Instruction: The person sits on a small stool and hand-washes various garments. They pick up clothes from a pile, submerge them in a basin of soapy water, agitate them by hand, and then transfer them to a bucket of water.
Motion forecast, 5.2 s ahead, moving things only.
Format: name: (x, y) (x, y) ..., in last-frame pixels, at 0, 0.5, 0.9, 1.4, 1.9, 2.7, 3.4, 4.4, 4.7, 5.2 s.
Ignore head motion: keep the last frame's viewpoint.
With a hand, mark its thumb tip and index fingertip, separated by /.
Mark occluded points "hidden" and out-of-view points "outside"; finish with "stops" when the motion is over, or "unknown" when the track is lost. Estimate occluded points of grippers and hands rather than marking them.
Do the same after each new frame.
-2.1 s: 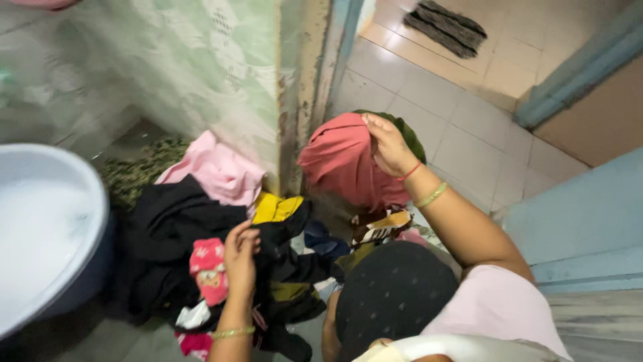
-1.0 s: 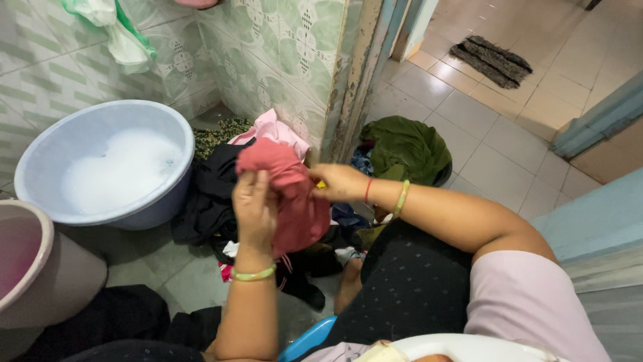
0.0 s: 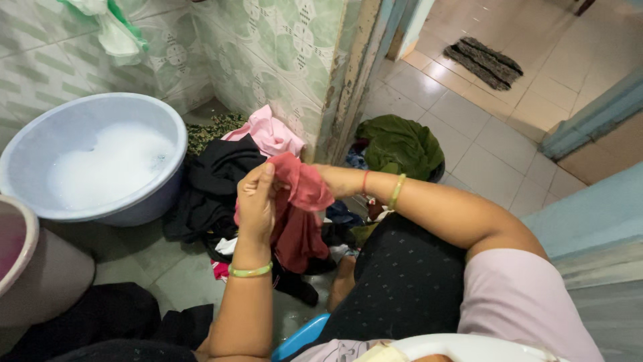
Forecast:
salmon-red garment: (293, 206) (307, 177) (314, 190) (288, 214) (301, 192) (308, 207) (309, 203) (304, 195) (289, 197) (290, 206)
left hand: (268, 166)/(281, 160) (325, 216)/(308, 197) (284, 174)/(290, 177) (307, 185)/(298, 175) (288, 191)/(283, 176) (282, 192)/(290, 178) (292, 186)/(291, 165) (277, 182)/(286, 168) (279, 177)/(284, 165) (306, 193)/(298, 172)
right hand: (308, 204)/(291, 198) (331, 113)/(318, 120) (316, 150)/(318, 133) (296, 190)/(292, 173) (312, 132)/(305, 136) (334, 184)/(321, 170) (327, 184)/(311, 178) (323, 171)/(316, 147) (326, 179)/(315, 184) (314, 142)/(311, 148)

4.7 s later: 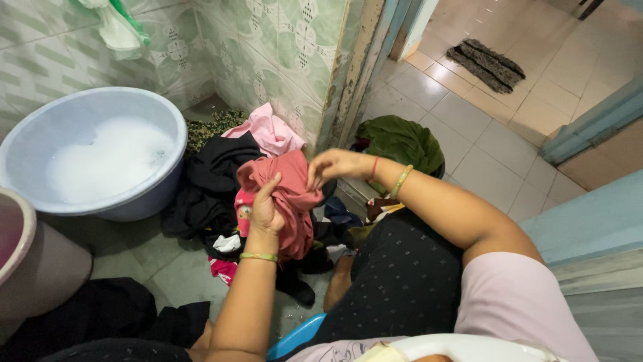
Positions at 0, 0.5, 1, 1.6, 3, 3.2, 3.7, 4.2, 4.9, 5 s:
salmon-red garment: (288, 196) (288, 205) (293, 204) (295, 213) (310, 196) (304, 204) (299, 220) (302, 201) (311, 201) (301, 202)
left hand: (278, 176)/(283, 164) (306, 192)/(297, 171) (293, 198)/(288, 172) (304, 205)/(295, 172) (317, 212)/(309, 188) (303, 200)/(302, 193) (298, 183)/(290, 153) (271, 189)/(282, 193) (268, 180)/(299, 169) (262, 168)/(275, 159)
right hand: (326, 178)/(315, 183) (313, 141)/(311, 147) (319, 139)/(318, 140) (310, 168)/(300, 166) (320, 135)/(311, 137) (320, 141)/(311, 133) (303, 185)/(314, 176) (315, 139)/(310, 138) (291, 192)/(277, 191) (295, 179)/(278, 177)

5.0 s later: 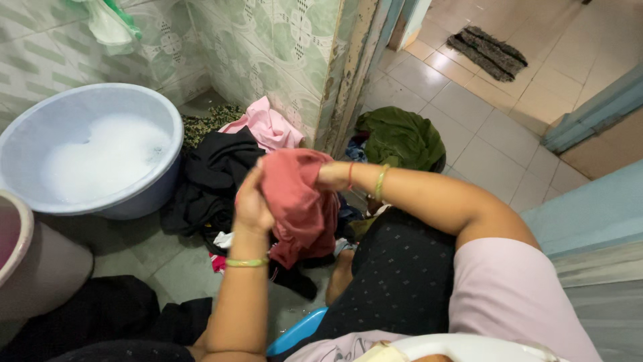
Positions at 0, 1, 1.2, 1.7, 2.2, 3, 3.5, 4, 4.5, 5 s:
salmon-red garment: (298, 201) (268, 207) stops
olive-green garment: (400, 139) (394, 134) (408, 135) (405, 137) (395, 98) (255, 188) (269, 175) (272, 191) (259, 176) (194, 193)
left hand: (259, 167)/(273, 157) (242, 168)/(243, 163) (249, 171)/(251, 167) (266, 182)/(270, 178) (282, 168)/(281, 160) (146, 158)/(153, 137) (115, 188)/(112, 168) (280, 175)/(274, 159) (201, 159)/(203, 134) (27, 220)/outside
right hand: (293, 178)/(275, 176) (400, 132)/(405, 128) (402, 165)/(401, 160) (381, 169)/(386, 159) (409, 90)/(418, 78) (350, 114)/(349, 109) (386, 76)/(378, 69) (325, 131)/(308, 90) (322, 135)/(305, 98) (329, 164)/(327, 157)

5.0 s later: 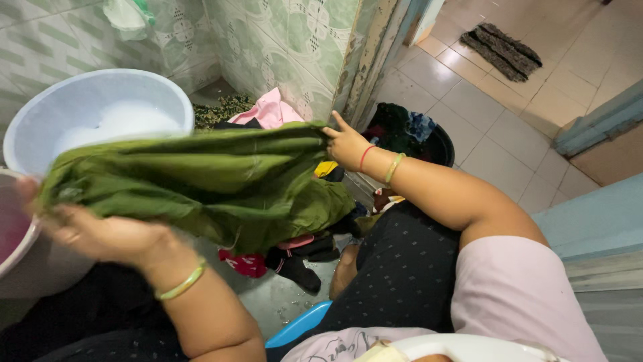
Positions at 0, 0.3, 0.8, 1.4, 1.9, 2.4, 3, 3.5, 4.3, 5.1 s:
olive-green garment: (211, 186) (203, 198) (254, 213) (295, 158) (157, 233) (227, 230) (186, 268) stops
dark green gold-patterned garment: (397, 129) (397, 129) (397, 129) (397, 129) (404, 116) (401, 127) (351, 149) (257, 183) (253, 164) (189, 177)
left hand: (59, 209)/(27, 182) (63, 192)/(32, 170) (209, 216)/(202, 200) (261, 140)/(266, 114) (146, 215)/(133, 183) (197, 231)/(195, 209) (242, 203)/(238, 175) (238, 159)/(251, 157) (205, 144)/(195, 124) (46, 105)/(66, 112)
right hand: (339, 159)/(338, 153) (342, 139)/(345, 129) (293, 194)/(280, 174) (336, 126)/(326, 90) (402, 152)/(406, 139) (381, 169)/(383, 163) (348, 130)/(339, 130) (285, 176)/(274, 143) (280, 160)/(273, 159) (315, 183)/(309, 171)

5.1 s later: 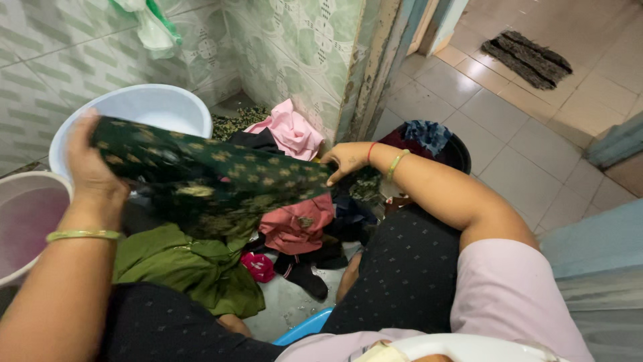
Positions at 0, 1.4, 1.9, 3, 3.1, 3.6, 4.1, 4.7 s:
dark green gold-patterned garment: (211, 179) (260, 206) (258, 188) (263, 227) (255, 229) (205, 231) stops
maroon garment: (407, 143) (407, 143) (407, 143) (407, 143) (407, 143) (407, 143) (428, 120) (430, 114)
left hand: (89, 115)/(106, 120) (247, 174)/(263, 174) (211, 156)/(216, 161) (267, 201)/(272, 198) (238, 192)/(241, 185) (176, 178)/(168, 173) (212, 184)/(216, 177) (220, 187)/(223, 187)
right hand: (331, 186)/(325, 174) (289, 188)/(278, 185) (322, 149)/(319, 173) (279, 186)/(259, 168) (284, 179)/(266, 158) (379, 159)/(378, 153) (424, 163)/(429, 150) (432, 137)/(432, 142)

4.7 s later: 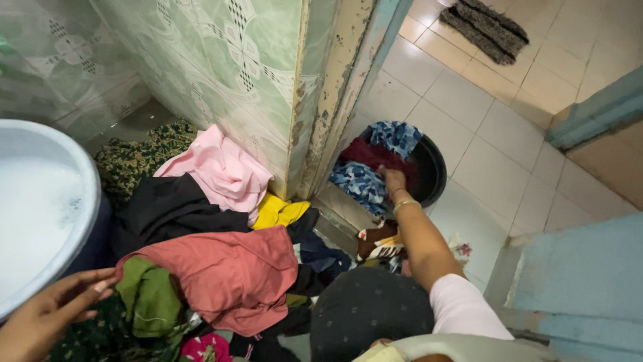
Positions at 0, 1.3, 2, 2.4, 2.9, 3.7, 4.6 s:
maroon garment: (374, 158) hidden outside hidden outside outside outside
blue camouflage-print garment: (360, 184) (360, 184) (360, 184) (360, 184) (360, 184) (301, 226) (162, 297)
left hand: (102, 282)/(111, 272) (70, 283)/(104, 286) outside/(14, 272) outside/(182, 288) (90, 259)/(51, 208) (116, 288)/(112, 255) (163, 293)/(171, 270)
right hand: (377, 162)/(378, 166) (241, 243)/(235, 231) (216, 248)/(206, 246) (196, 298)/(173, 287) (281, 223)/(274, 213) (310, 226)/(306, 219) (145, 284)/(144, 249)

